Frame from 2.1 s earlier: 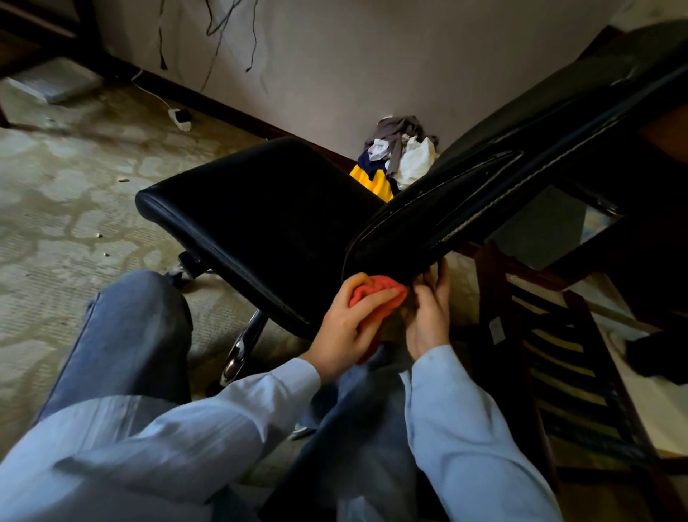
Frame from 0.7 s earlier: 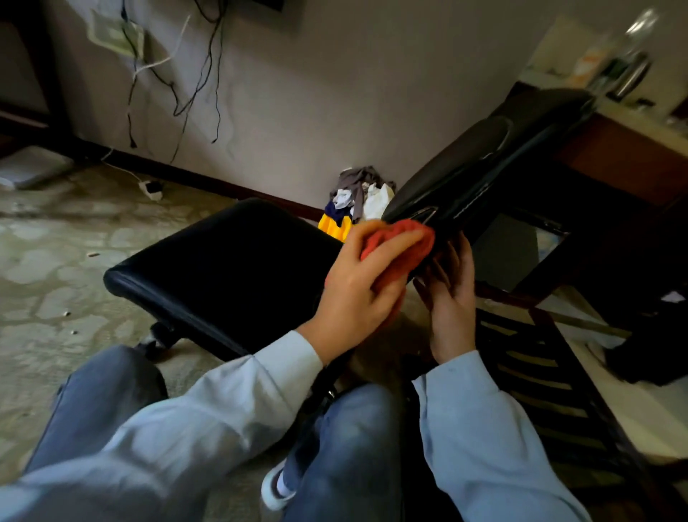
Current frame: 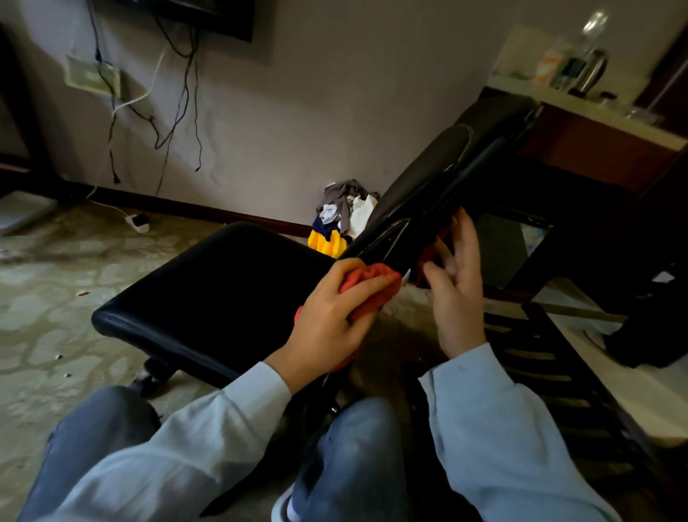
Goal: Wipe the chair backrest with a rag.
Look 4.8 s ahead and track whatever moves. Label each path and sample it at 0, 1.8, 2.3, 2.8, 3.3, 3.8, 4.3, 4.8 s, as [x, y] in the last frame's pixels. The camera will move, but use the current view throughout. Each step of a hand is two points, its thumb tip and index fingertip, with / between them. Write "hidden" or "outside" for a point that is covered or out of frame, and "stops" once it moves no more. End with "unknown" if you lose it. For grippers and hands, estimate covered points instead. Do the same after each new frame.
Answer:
red rag: [365, 287] [329, 366] [318, 378] [291, 414] [310, 420] [316, 396] [290, 377] [314, 373]
left hand: [375, 299]/[393, 268] [339, 383]/[348, 352] [328, 383]/[328, 351] [310, 423]/[309, 392] [308, 409]/[293, 404] [306, 381]/[293, 376] [261, 354]/[252, 344] [313, 353]/[300, 334]
right hand: [422, 258]/[454, 201] [355, 371]/[373, 316] [338, 399]/[347, 364] [353, 411]/[358, 347] [348, 407]/[357, 346] [344, 409]/[345, 353] [367, 365]/[365, 333] [344, 358]/[366, 315]

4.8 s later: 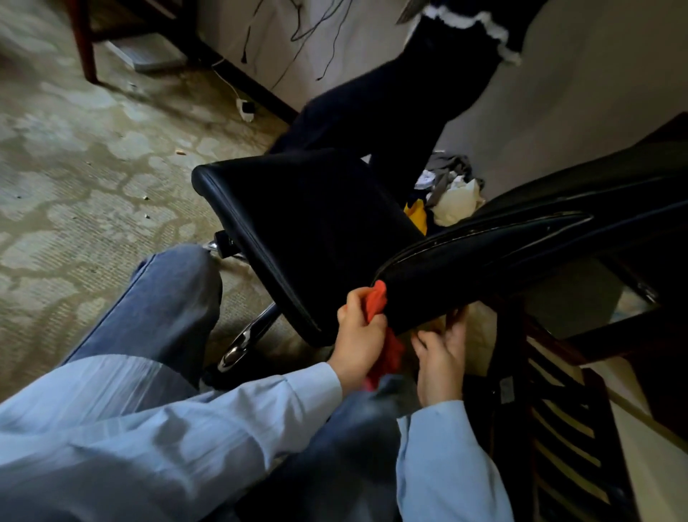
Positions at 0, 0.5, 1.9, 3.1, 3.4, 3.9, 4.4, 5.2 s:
red rag: [381, 328] [436, 269] [554, 222] [685, 175] [669, 189] [505, 221] [563, 202] [625, 160]
left hand: [389, 310]/[384, 285] [440, 267]/[449, 229] [562, 241]/[606, 208] [687, 191]/outside [664, 208]/outside [530, 200]/[542, 189] [578, 207]/[603, 187] [654, 162]/[673, 146]
right hand: [416, 330]/[454, 300] [492, 307]/[559, 264] [613, 230]/outside [683, 232]/outside [652, 234]/outside [621, 244]/outside [620, 248]/outside outside

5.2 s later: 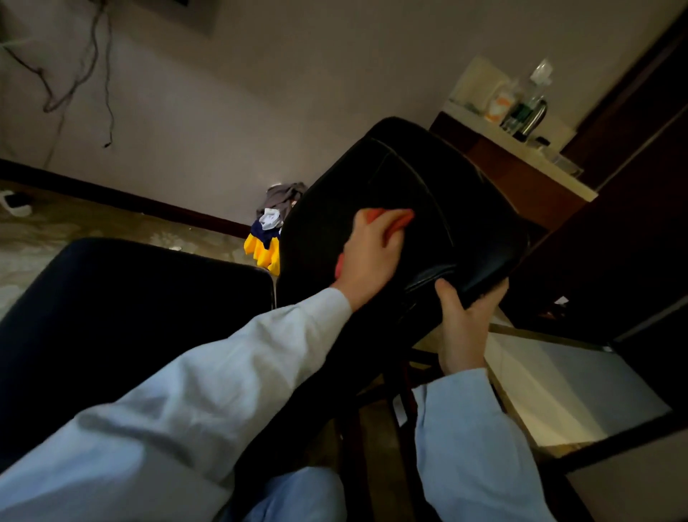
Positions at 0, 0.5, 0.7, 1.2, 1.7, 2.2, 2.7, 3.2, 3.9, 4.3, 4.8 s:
red rag: [381, 229] [384, 227] [315, 269] [439, 211] [400, 209] [414, 178] [381, 188] [304, 238] [355, 182] [361, 152] [380, 163]
left hand: [399, 229]/[408, 210] [395, 233]/[409, 211] [329, 271]/[337, 254] [452, 222]/[467, 195] [406, 221]/[419, 195] [428, 176]/[427, 163] [389, 193]/[388, 177] [315, 232]/[308, 231] [372, 178]/[370, 171] [376, 144]/[375, 144] [400, 164]/[399, 165]
right hand: [438, 279]/[496, 256] [458, 272]/[527, 226] [458, 270]/[527, 228] [469, 236]/[527, 217] [473, 233]/[516, 216] [461, 200]/[492, 167] [440, 180]/[459, 146] [443, 181]/[462, 145] [449, 177]/[454, 150] stops

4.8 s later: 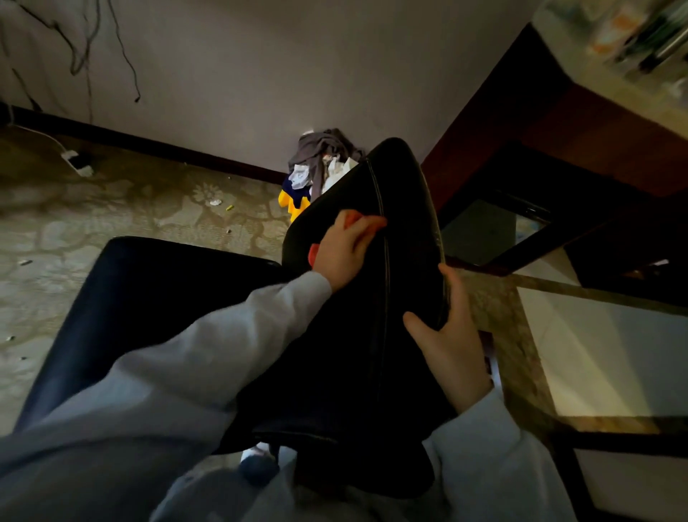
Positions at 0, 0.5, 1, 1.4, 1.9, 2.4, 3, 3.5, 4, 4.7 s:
red rag: [353, 228] [340, 190] [345, 158] [354, 187] [358, 189] [360, 231] [357, 233] [357, 306] [366, 278] [342, 347]
left hand: [374, 235]/[381, 225] [355, 188]/[363, 181] [358, 171]/[365, 161] [364, 203]/[373, 192] [367, 194]/[369, 181] [365, 245]/[382, 231] [370, 242]/[382, 225] [365, 328]/[386, 317] [378, 292]/[392, 276] [351, 359]/[370, 339]
right hand: [403, 307]/[430, 258] [408, 291]/[429, 248] [402, 249]/[427, 207] [405, 254]/[429, 209] [408, 253]/[429, 209] [404, 254]/[429, 209] [403, 300]/[430, 252] [407, 304]/[437, 256] [383, 382]/[436, 330] [408, 362]/[444, 319]

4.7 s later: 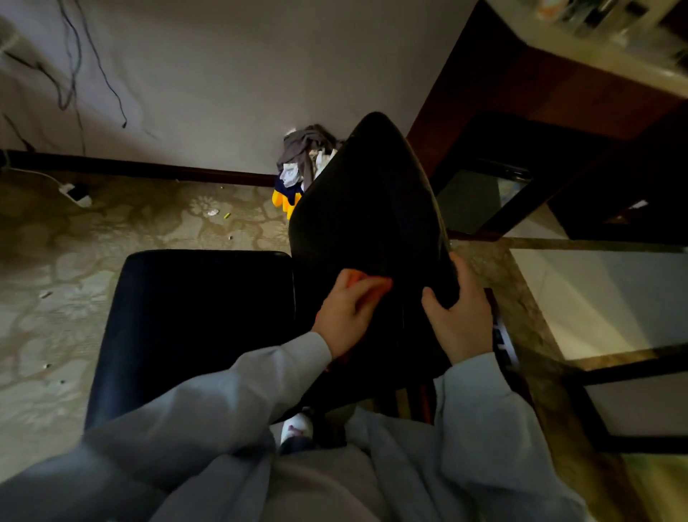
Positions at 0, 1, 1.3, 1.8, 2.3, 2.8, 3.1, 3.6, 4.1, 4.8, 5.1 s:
red rag: [367, 288] [364, 312] [353, 328] [359, 340] [364, 262] [330, 259] [295, 290] [299, 271] [269, 246] [320, 238] [275, 216]
left hand: [376, 296]/[388, 279] [394, 327]/[409, 313] [366, 334]/[377, 313] [368, 351]/[382, 318] [376, 267]/[376, 239] [341, 263]/[340, 239] [297, 278]/[294, 269] [310, 252]/[305, 245] [277, 237]/[277, 231] [333, 235]/[336, 221] [283, 206]/[284, 203]
right hand: [423, 286]/[445, 250] [419, 326]/[456, 272] [417, 347]/[459, 299] [418, 350]/[461, 306] [418, 305]/[449, 258] [377, 264]/[368, 233] [352, 271]/[338, 248] [340, 246]/[329, 229] [342, 232]/[330, 217] [340, 229]/[328, 214] [344, 220]/[335, 203]

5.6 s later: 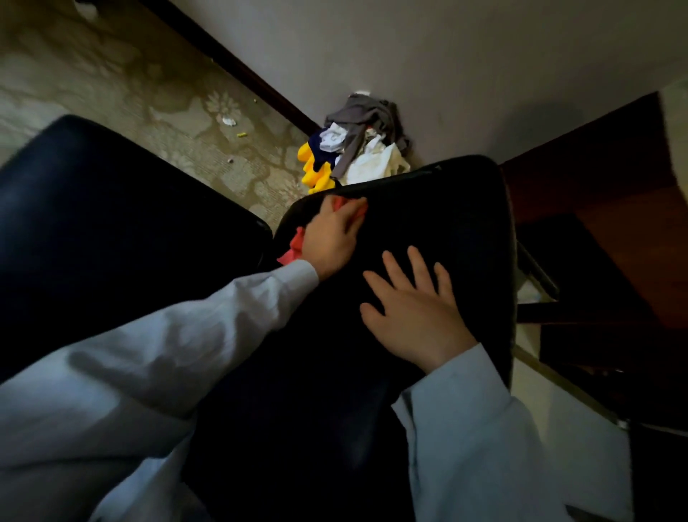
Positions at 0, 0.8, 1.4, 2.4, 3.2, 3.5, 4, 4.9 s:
red rag: [323, 222] [382, 185] [538, 195] [514, 202] [472, 344] [497, 270] [493, 467] [498, 367]
left hand: [361, 213]/[363, 194] [416, 193]/[421, 178] [553, 220]/[562, 201] [523, 223]/[530, 214] [529, 366]/[539, 369] [524, 299]/[525, 286] [494, 514]/[503, 487] [504, 395]/[507, 389]
right hand: [361, 298]/[360, 261] [455, 365]/[434, 299] [452, 423]/[507, 363] [415, 521]/[492, 433] [422, 516]/[488, 441] outside/[474, 485] outside/[463, 513] outside

